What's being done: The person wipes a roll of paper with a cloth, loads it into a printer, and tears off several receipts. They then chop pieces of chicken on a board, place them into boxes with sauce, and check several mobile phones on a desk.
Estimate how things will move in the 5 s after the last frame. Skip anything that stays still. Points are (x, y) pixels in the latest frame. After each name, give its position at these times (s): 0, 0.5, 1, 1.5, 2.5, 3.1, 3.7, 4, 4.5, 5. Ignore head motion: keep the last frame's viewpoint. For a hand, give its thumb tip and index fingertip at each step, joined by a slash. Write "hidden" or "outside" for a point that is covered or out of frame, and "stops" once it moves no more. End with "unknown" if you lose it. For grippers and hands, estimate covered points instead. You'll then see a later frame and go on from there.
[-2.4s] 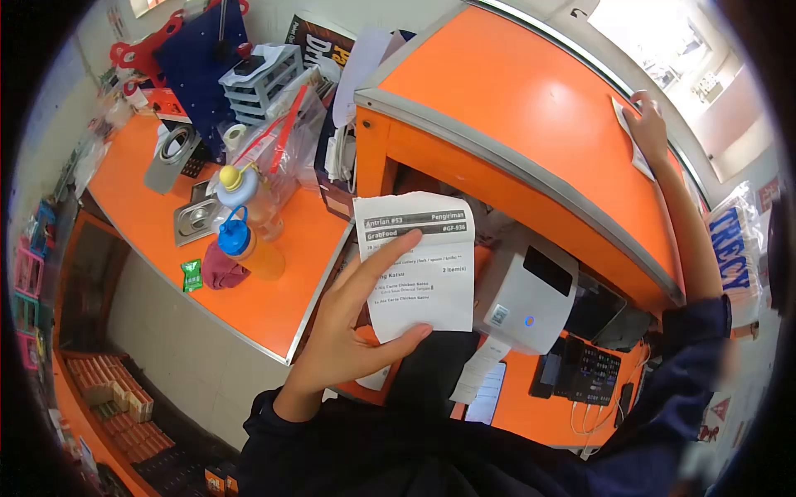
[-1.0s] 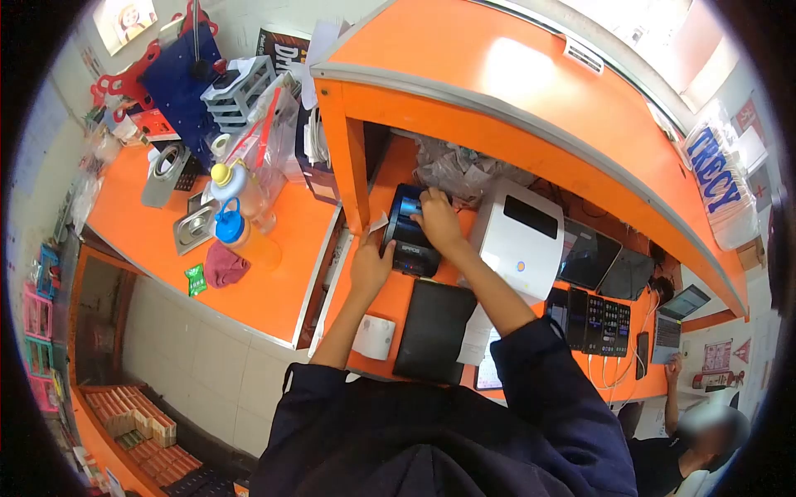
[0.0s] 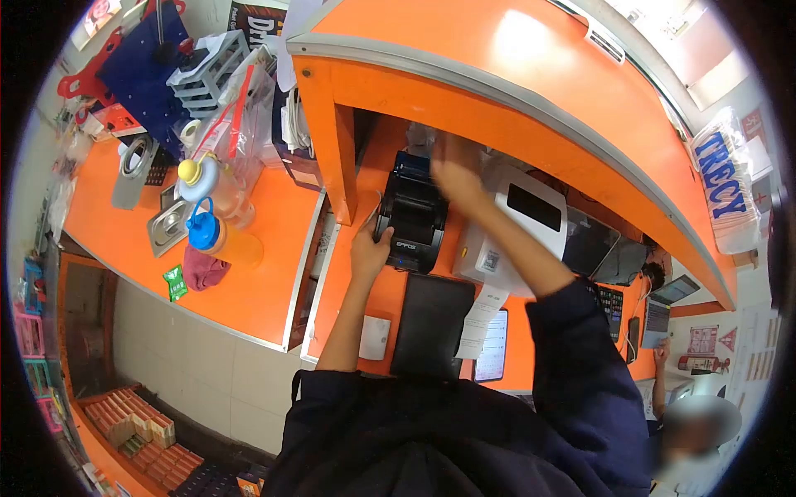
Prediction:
short printed GrabFood receipt: (372, 221) (372, 219) (320, 287) (327, 327) (385, 261) (387, 248) (363, 225) (364, 229) (361, 261) (375, 232)
blue receipt printer lid: (415, 166) (427, 167) (427, 167) (427, 167) (427, 167) (427, 167) (427, 167) (427, 167) (419, 190) (427, 201)
white paper roll: (373, 338) (373, 338) (373, 338) (369, 335) (372, 303) (416, 257) (408, 200) (406, 203) hidden hidden
blank white paper strip: hidden hidden hidden hidden (400, 374) (405, 329) (404, 263) (404, 265) (405, 274) (410, 270)
left hand: (389, 228)/(382, 213) (390, 226)/(378, 210) (321, 299)/(313, 281) (332, 349)/(310, 324) (330, 327)/(372, 285) (396, 277)/(407, 258) (392, 257)/(375, 230) (395, 261)/(374, 235) (384, 287)/(368, 261) (389, 271)/(370, 235)
right hand: (433, 157)/(436, 151) (405, 219)/(410, 217) (390, 281)/(390, 268) (369, 330)/(359, 314) (399, 400)/(390, 390) (422, 286)/(421, 245) (411, 210)/(414, 183) (412, 212)/(416, 196) (425, 209)/(422, 187) (411, 269)/(414, 269)

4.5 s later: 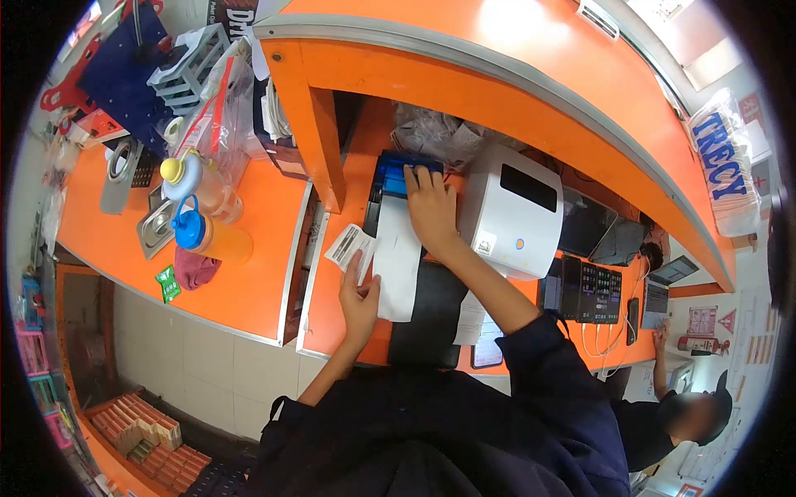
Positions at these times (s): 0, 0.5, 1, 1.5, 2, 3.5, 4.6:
short printed GrabFood receipt: (351, 250) (363, 220) (414, 148) (415, 137) (351, 265) (455, 279) (375, 317)
long white printed receipt: (470, 321) (470, 321) (470, 321) (470, 321) (470, 321) (485, 309) (542, 283)
blue receipt printer lid: (408, 174) (416, 184) (415, 192) stops
blank white paper strip: (397, 261) (402, 257) (418, 255) (517, 211) hidden hidden hidden
left hand: (376, 276)/(359, 250) (379, 260)/(357, 223) (434, 171)/(426, 158) (421, 145)/(421, 138) (324, 277)/(348, 268) (453, 310)/(451, 280) (344, 325)/(371, 316)
right hand: (415, 193)/(411, 171) (403, 256)/(407, 256) (422, 256)/(436, 261) (527, 190)/(523, 191) (496, 107)/(503, 95) (499, 271)/(490, 272) (544, 254)/(555, 233)

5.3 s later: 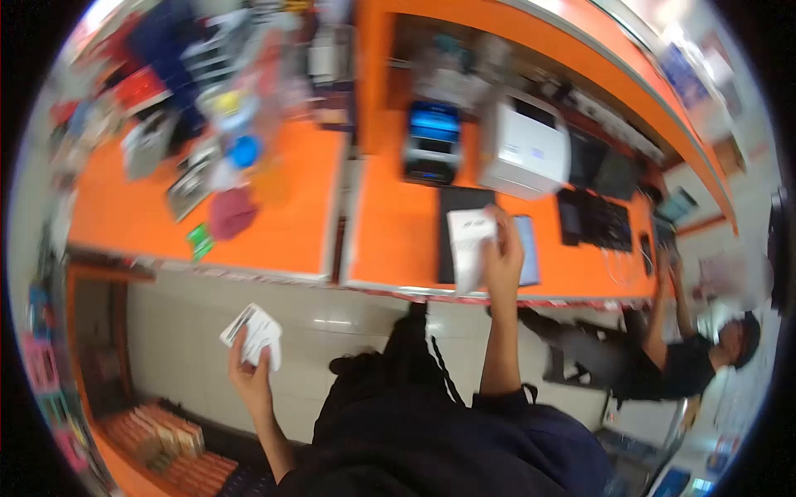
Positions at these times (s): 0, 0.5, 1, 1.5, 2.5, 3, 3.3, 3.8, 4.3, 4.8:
short printed GrabFood receipt: (254, 335) (145, 464) hidden hidden hidden hidden hidden hidden hidden hidden
long white printed receipt: (470, 246) (144, 435) hidden hidden hidden hidden hidden hidden hidden hidden
left hand: (267, 351)/(248, 328) (164, 454)/(143, 450) unknown
right hand: (491, 238)/(492, 211) (142, 442)/(132, 436) unknown

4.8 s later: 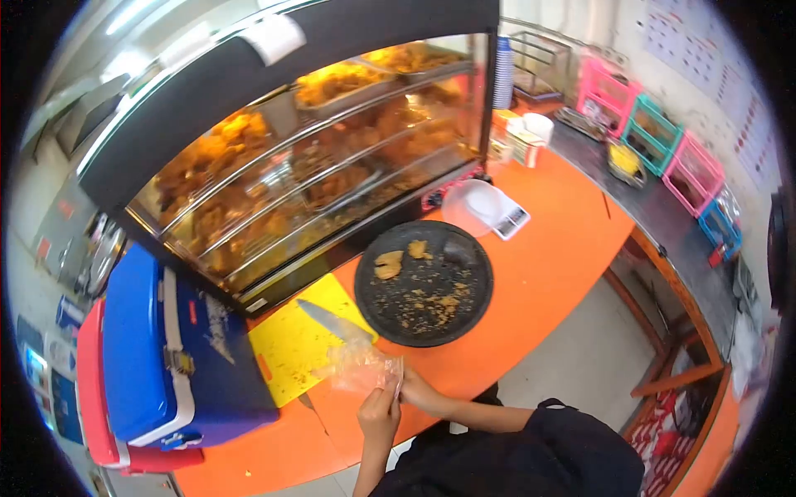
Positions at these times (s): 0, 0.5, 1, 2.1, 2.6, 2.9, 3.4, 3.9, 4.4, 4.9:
white, green and orange food box: hidden hidden hidden hidden hidden hidden (579, 138) (604, 237) (548, 285) (532, 286)
white, green and orange food box: (524, 144) (524, 144) (524, 144) (528, 139) (524, 142) (524, 133) (578, 139) (587, 228) (620, 226) (555, 259)
left hand: (396, 389)/(395, 373) (584, 260)/(592, 242) (602, 214)/(600, 201) (563, 195)/(563, 189) (539, 153)/(537, 144) (533, 148)/(532, 139) (566, 151)/(557, 136) (592, 236)/(587, 235) (547, 275)/(540, 272) (516, 272)/(504, 253)
right hand: (387, 375)/(378, 369) (583, 212)/(557, 205) (590, 208)/(567, 215) (543, 136)/(539, 135) (534, 134)/(530, 127) (529, 115)/(527, 114) (583, 115)/(578, 114) (586, 195)/(574, 195) (593, 194)/(600, 188) (526, 214)/(521, 201)

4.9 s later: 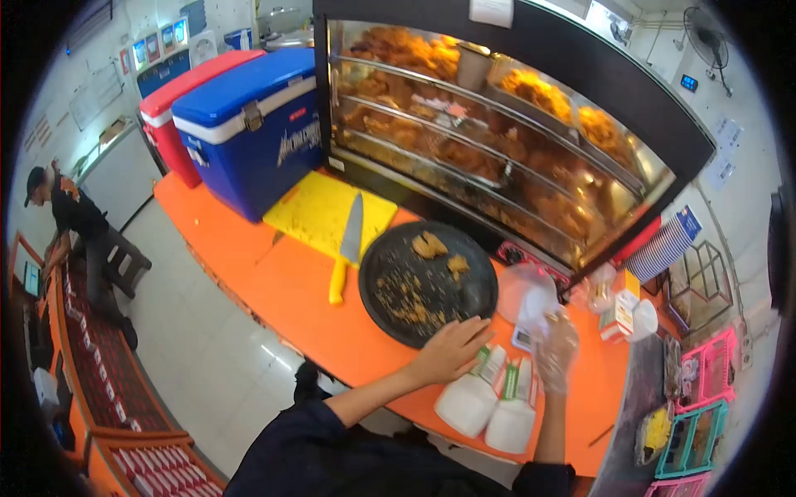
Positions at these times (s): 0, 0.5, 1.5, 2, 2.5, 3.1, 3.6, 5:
sliding glass door: (404, 112) (387, 98) (461, 112) stops
long fried chicken fillet: hidden hidden hidden (345, 93) (311, 220) stops
fried chicken piece: hidden hidden hidden hidden hidden hidden (420, 44) (319, 197)
left hand: (471, 349)/(482, 323) (338, 97)/(326, 79) (266, 222)/(272, 217) (198, 241)/(197, 238) (211, 234)/(206, 237) (212, 212)/(205, 217) (210, 219)/(206, 224) (213, 240)/(208, 234)
right hand: (539, 332)/(548, 318) (378, 282)/(387, 264) (383, 42)/(387, 33) (331, 97)/(328, 72) (337, 95)/(332, 86) (422, 51)/(433, 48) (416, 42)/(431, 37) (303, 192)/(320, 186)

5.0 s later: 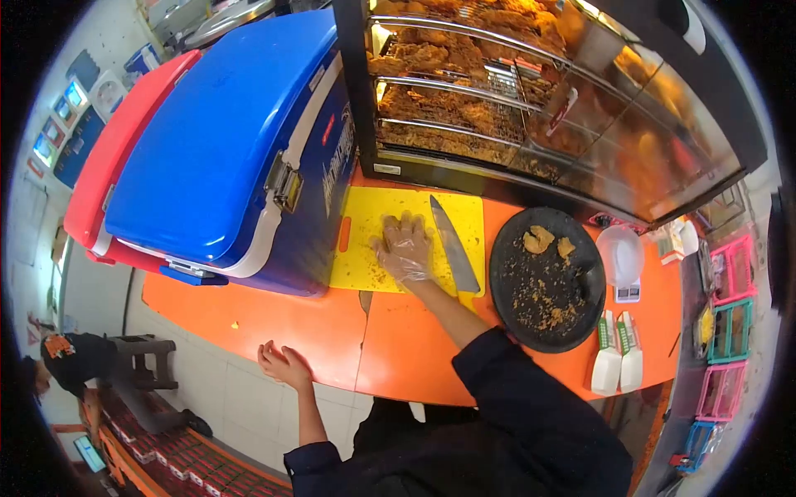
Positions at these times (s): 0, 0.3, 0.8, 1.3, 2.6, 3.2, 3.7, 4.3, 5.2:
knife with yellow handle: (463, 270) (463, 270) (463, 270) (463, 270) (463, 270) (458, 258) (462, 275) (409, 271) (417, 267)
fried chicken piece: (400, 232) (394, 235) (397, 233) outside hidden hidden hidden hidden hidden
rounded fried chicken fillet: hidden hidden hidden hidden (408, 208) (406, 240) stops
left hand: (284, 348)/(269, 342) (284, 347)/(270, 342) (281, 347)/(271, 342) (279, 345)/(271, 342) (283, 345)/(273, 342) (380, 311)/(373, 296) (402, 268)/(392, 249) (442, 212)/(454, 198) (445, 192)/(460, 184)
right hand: (380, 237)/(394, 216) (400, 233)/(404, 209) (400, 239)/(401, 221) outside (421, 204)/(420, 193) (456, 278)/(467, 259) (455, 311)/(463, 299) (405, 301)/(414, 291) (415, 284)/(416, 294)

